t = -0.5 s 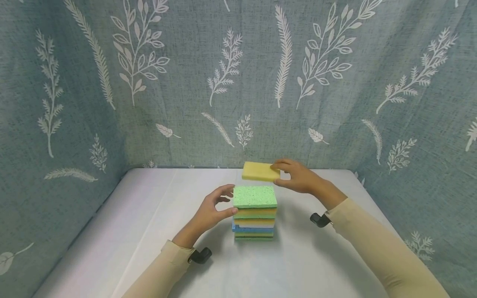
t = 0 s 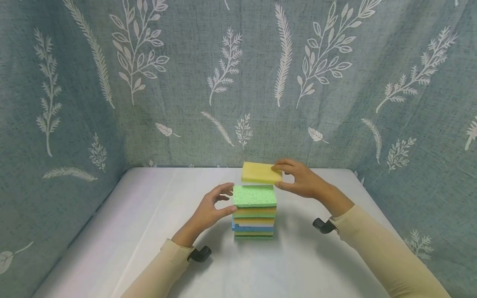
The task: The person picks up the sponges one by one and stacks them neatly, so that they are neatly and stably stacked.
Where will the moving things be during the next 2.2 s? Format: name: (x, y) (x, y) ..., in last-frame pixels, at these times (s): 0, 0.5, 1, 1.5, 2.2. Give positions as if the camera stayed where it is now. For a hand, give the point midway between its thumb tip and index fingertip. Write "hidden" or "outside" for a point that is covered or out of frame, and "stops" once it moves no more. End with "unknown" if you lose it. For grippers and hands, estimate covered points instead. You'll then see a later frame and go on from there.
yellow sponge: (262, 172) (258, 181) (256, 187) (255, 189) (256, 191)
right hand: (267, 176) (264, 184) (262, 188) (261, 191) (261, 196)

